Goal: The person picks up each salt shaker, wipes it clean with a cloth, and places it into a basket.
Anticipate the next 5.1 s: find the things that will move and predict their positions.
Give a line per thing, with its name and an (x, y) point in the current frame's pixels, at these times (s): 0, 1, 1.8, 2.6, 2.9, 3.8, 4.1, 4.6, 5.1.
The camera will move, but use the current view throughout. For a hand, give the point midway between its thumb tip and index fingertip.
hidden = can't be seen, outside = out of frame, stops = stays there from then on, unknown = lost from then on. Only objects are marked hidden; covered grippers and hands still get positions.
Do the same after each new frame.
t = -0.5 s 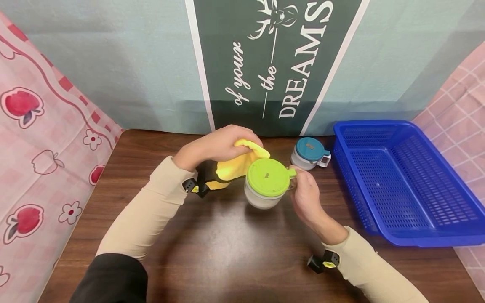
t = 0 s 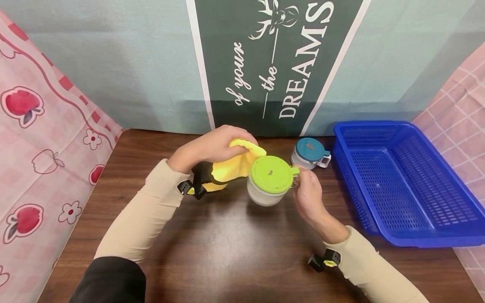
yellow and gray cloth: (231, 166) (230, 167) (231, 167) (234, 177) (239, 177) (242, 191) (243, 190) (246, 186) (248, 181)
left hand: (258, 151) (254, 152) (255, 149) (260, 163) (265, 170) (279, 176) (280, 173) (282, 169) (281, 165)

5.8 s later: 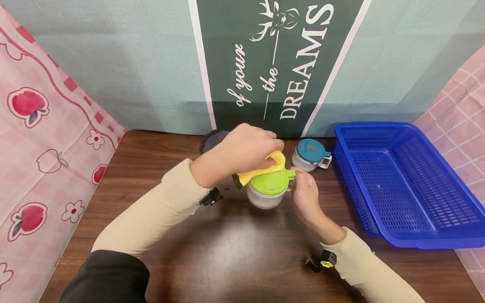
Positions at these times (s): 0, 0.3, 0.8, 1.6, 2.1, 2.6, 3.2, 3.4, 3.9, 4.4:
salt shaker with green lid: (268, 185) (268, 187) (268, 186) (269, 185) (269, 185) (270, 185) (268, 202) (268, 203) (267, 203) (268, 197)
yellow and gray cloth: (250, 174) (249, 171) (245, 164) (240, 162) (240, 167) (241, 180) (246, 200) (247, 202) (251, 199) (253, 192)
left hand: (279, 158) (278, 156) (271, 148) (262, 147) (263, 150) (270, 162) (281, 182) (283, 184) (285, 182) (284, 174)

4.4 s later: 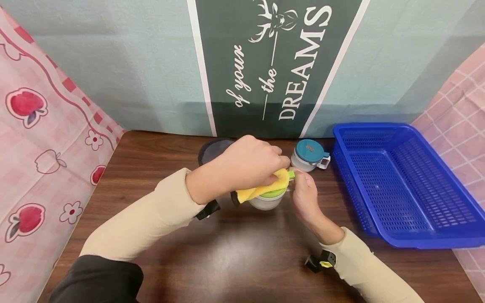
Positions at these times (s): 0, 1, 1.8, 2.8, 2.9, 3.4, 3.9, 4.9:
salt shaker with green lid: (267, 197) (265, 188) (266, 186) (270, 187) (271, 186) (273, 187) (274, 187) (277, 184)
yellow and gray cloth: (252, 192) (247, 171) (240, 164) (221, 165) (215, 166) (172, 176) (135, 184) (150, 193)
left hand: (283, 174) (271, 156) (263, 149) (243, 149) (236, 151) (190, 159) (149, 165) (151, 179)
right hand: (296, 176) (294, 178) (296, 179) (301, 178) (301, 178) (303, 178) (305, 179) (311, 177)

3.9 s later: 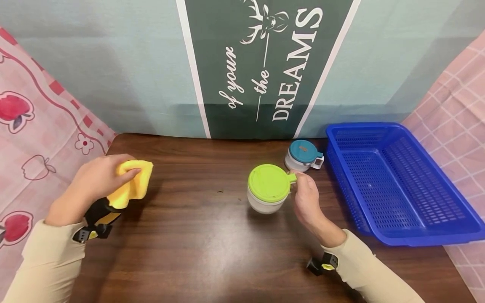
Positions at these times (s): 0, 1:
yellow and gray cloth: (127, 189) (143, 197)
left hand: (141, 169) (144, 183)

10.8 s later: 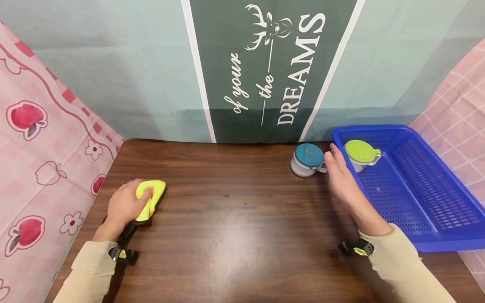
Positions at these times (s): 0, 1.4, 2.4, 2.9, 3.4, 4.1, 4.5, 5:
right hand: (338, 147) (344, 155) (336, 160) (334, 162) (335, 164) (336, 167) (335, 167) (331, 162)

